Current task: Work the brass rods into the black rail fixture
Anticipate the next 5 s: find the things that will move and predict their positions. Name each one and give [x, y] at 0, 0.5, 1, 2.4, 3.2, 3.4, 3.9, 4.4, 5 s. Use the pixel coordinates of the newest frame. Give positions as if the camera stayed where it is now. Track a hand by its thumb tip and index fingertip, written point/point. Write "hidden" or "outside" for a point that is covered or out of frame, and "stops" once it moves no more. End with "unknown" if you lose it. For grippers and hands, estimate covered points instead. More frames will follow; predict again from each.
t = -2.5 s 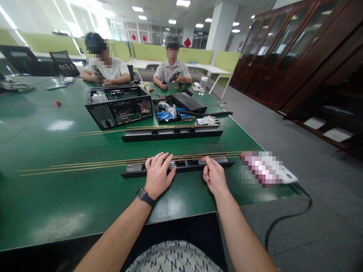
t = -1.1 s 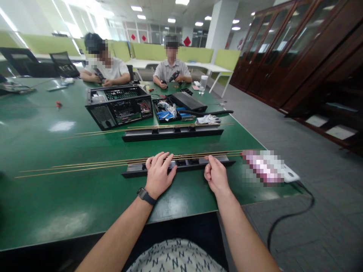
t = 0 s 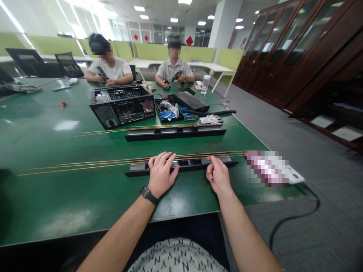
right hand: [212, 155]/[208, 159] [210, 155]/[206, 159] [210, 155]/[207, 159] [213, 155]/[209, 158] [213, 154]/[208, 159] [212, 155]/[208, 159] [211, 154]/[208, 158] [210, 156]/[206, 159] [208, 158]/[202, 163]

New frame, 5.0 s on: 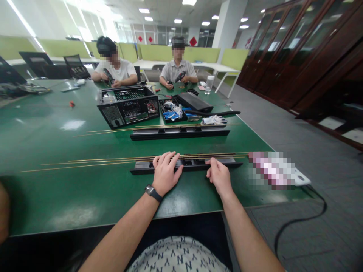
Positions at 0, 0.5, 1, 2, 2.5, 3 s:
left hand: [181, 165]/[180, 155] [184, 167]/[184, 157] [185, 169]/[185, 158] [187, 162]/[186, 153] [187, 162]/[187, 152] unknown
right hand: [212, 157]/[205, 163] [216, 159]/[209, 166] [217, 159]/[210, 167] [216, 151]/[212, 157] [217, 152]/[216, 156] [217, 152]/[216, 156]

